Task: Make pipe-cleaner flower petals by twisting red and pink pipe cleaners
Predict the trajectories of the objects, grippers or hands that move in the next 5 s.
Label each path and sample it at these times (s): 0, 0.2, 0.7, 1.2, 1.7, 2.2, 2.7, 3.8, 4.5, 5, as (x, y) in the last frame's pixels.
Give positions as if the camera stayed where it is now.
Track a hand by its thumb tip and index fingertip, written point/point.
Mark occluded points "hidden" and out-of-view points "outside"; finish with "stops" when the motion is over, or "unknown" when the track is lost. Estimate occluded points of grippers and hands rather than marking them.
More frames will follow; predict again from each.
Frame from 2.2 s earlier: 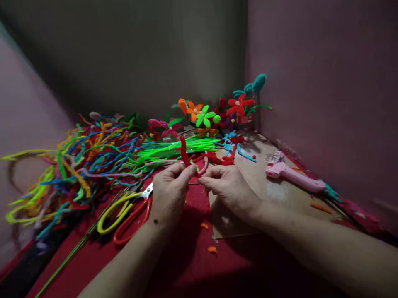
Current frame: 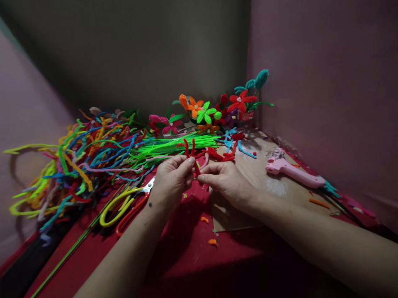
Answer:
short red pipe-cleaner petal: (192, 159) (199, 160) (209, 157) (208, 158) (208, 156) (208, 154) (202, 157) (200, 171) (194, 180) (189, 181)
left hand: (199, 160)/(197, 167) (203, 163)/(200, 171) (212, 170)/(207, 178) (214, 176)/(208, 184) (214, 179)/(209, 186) (199, 163)/(201, 167) (200, 166)/(198, 167) (194, 178)/(194, 186) (182, 186)/(185, 191) (193, 180)/(183, 186)
right hand: (200, 177)/(198, 182) (201, 175)/(199, 180) (206, 162)/(208, 162) (206, 163)/(211, 163) (204, 165)/(210, 165) (205, 161)/(209, 162) (201, 170)/(206, 171) (202, 187)/(206, 189) (198, 191)/(199, 192) (198, 182)/(195, 186)

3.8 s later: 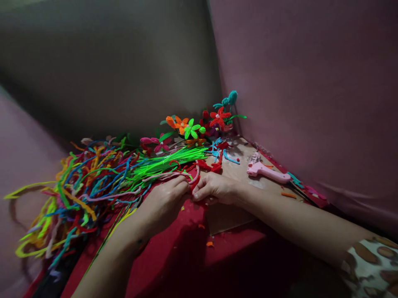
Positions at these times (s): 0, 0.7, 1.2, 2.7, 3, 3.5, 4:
short red pipe-cleaner petal: (192, 187) (188, 196) (184, 197) (187, 188) stops
left hand: (187, 194)/(188, 201) (178, 202)/(182, 206) (187, 196)/(179, 203) (188, 189)/(185, 199) (185, 195)/(189, 196) (187, 194)/(188, 203) (188, 182)/(188, 188)
right hand: (195, 201)/(198, 201) (192, 205)/(193, 205) (191, 197)/(189, 200) (193, 191)/(188, 195) (194, 192)/(189, 196) (190, 192)/(186, 195) (191, 189)/(190, 194)

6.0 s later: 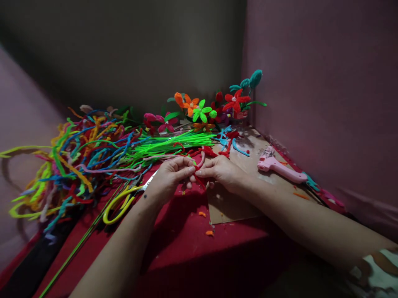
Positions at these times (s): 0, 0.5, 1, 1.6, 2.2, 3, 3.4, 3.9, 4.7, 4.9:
short red pipe-cleaner petal: (196, 175) (196, 181) (197, 172) (205, 172) (200, 170) (204, 175) (204, 175) (204, 175) (201, 169) (200, 169)
left hand: (197, 169)/(196, 170) (197, 169)/(191, 177) (197, 165)/(195, 171) (202, 177)/(208, 177) (197, 176)/(199, 172) (202, 180)/(208, 169) (200, 182)/(212, 166) (201, 181)/(210, 166) (203, 178)/(196, 165) (204, 178)/(201, 174)
right hand: (196, 174)/(197, 181) (195, 179)/(199, 184) (197, 173)/(201, 177) (201, 165)/(204, 168) (198, 173)/(205, 173) (203, 177)/(202, 178) (204, 178)/(203, 178) (203, 178)/(203, 176) (199, 175)/(203, 174) (199, 174)/(205, 172)

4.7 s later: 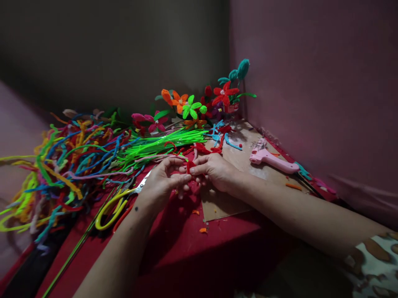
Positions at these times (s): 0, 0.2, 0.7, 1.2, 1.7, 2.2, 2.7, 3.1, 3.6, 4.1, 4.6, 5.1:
short red pipe-cleaner petal: (190, 167) (190, 167) (190, 168) (192, 168) (191, 167) (183, 160) (178, 163) (181, 165) (185, 165) (188, 163) (188, 164) (186, 166)
left hand: (192, 177)/(186, 163) (194, 177)/(191, 173) (197, 174)/(197, 173) (193, 181)/(192, 177) (194, 173)/(193, 174) (184, 168)/(183, 169) (189, 171)/(183, 175) (195, 175)/(186, 176) (193, 174)/(189, 171) (190, 172)/(191, 171) (189, 172)/(187, 174) (185, 169)/(189, 175)
right hand: (189, 174)/(193, 172) (189, 172)/(194, 170) (188, 159)/(193, 162) (190, 161)/(196, 162) (187, 162)/(192, 166) (186, 170)/(189, 169) (185, 165)/(189, 164) (185, 167)/(189, 167) (193, 169)/(192, 175) (187, 167)/(185, 165) (187, 164)/(192, 163) (185, 167)/(187, 165)

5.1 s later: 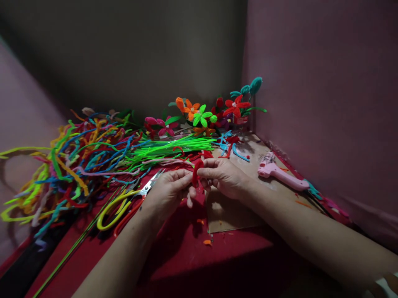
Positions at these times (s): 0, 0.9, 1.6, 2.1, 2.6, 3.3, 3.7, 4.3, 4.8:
left hand: (195, 175)/(198, 182) (199, 182)/(199, 183) (200, 181)/(202, 183) (200, 182)/(195, 180) (203, 180)/(200, 190) (203, 182)/(196, 192) (205, 183)/(198, 193) (198, 177)/(196, 183) (199, 177)/(197, 179)
right hand: (196, 174)/(197, 172) (195, 177)/(197, 177) (195, 179)/(200, 175) (198, 170)/(202, 170) (199, 168)/(200, 173) (200, 164)/(203, 171) (200, 164)/(206, 172) (197, 173)/(201, 175) (202, 177)/(204, 182)

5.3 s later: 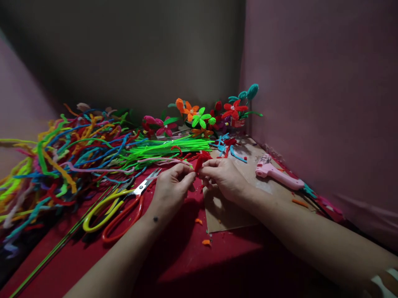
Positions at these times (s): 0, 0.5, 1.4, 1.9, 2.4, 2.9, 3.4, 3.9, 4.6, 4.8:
short red pipe-cleaner petal: (200, 163) (200, 168) (202, 170) (197, 166) (191, 169) (193, 174) (193, 174) (194, 170) (200, 165) (198, 167)
left hand: (197, 174)/(197, 176) (194, 176)/(197, 180) (197, 177)/(198, 180) (202, 178)/(196, 177) (197, 171)/(196, 171) (194, 165)/(194, 170) (193, 166)/(194, 169) (195, 167)/(195, 171) (200, 171)/(196, 178) (197, 171)/(194, 180)
right hand: (199, 172)/(201, 175) (200, 172)/(201, 175) (202, 178)/(201, 178) (201, 172)/(201, 178) (194, 178)/(195, 190) (194, 183)/(200, 192) (192, 185)/(199, 192) (192, 181)/(194, 188) (197, 174)/(203, 173) (200, 166)/(201, 170)

